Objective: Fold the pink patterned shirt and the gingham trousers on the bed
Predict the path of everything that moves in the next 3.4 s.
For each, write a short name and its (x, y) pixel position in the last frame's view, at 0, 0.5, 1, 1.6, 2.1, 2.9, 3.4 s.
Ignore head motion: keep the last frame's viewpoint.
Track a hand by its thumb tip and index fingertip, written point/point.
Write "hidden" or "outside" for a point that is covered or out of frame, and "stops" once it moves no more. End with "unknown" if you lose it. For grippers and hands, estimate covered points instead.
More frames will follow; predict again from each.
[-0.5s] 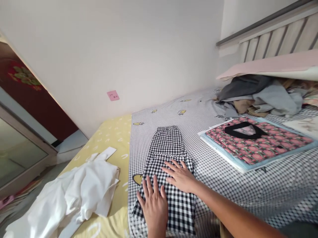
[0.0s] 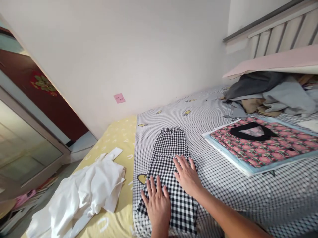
left hand: (162, 188)/(157, 177) (163, 189)/(158, 178) (171, 171)/(171, 160) (159, 165)/(160, 164) (168, 164)/(165, 157) (143, 188)/(139, 179) (138, 201)/(136, 190)
right hand: (174, 171)/(172, 161) (179, 170)/(175, 159) (178, 171)/(175, 160) (179, 170)/(176, 157) (179, 170)/(176, 160) (184, 165)/(181, 155) (199, 184)/(193, 168)

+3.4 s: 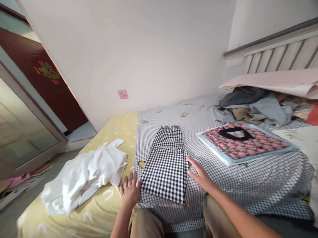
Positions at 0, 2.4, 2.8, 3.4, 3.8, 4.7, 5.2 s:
black and white gingham trousers: (166, 162) (179, 164) (180, 168) (179, 164) stops
left hand: (137, 181)/(135, 174) (159, 134)/(160, 139) (161, 150)/(155, 146) (158, 152)/(157, 152) (152, 176)/(151, 171) (169, 159)/(169, 152) (167, 160)/(163, 153)
right hand: (189, 170)/(185, 158) (188, 139)/(185, 139) (183, 143)/(183, 143) (170, 149)/(167, 142) (167, 158)/(166, 152) (167, 158)/(165, 150) (183, 159)/(184, 151)

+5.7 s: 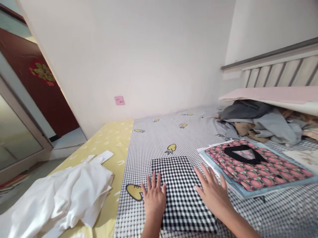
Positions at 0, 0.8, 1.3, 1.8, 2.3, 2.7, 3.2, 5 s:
black and white gingham trousers: (179, 192) (179, 192) (179, 192) (179, 192) (179, 192) (179, 192) (179, 192) (163, 203)
left hand: (163, 185)/(159, 174) (163, 185)/(159, 174) (163, 185)/(158, 174) (163, 185)/(159, 174) (160, 185)/(156, 174) (161, 184)/(156, 173) (151, 203)/(146, 190) (135, 205)/(136, 205)
right hand: (196, 184)/(193, 168) (168, 164)/(168, 158) (201, 201)/(195, 186) (165, 185)/(161, 174) (153, 166)/(153, 161) (175, 180)/(173, 169) (217, 202)/(208, 189) (186, 188)/(179, 180)

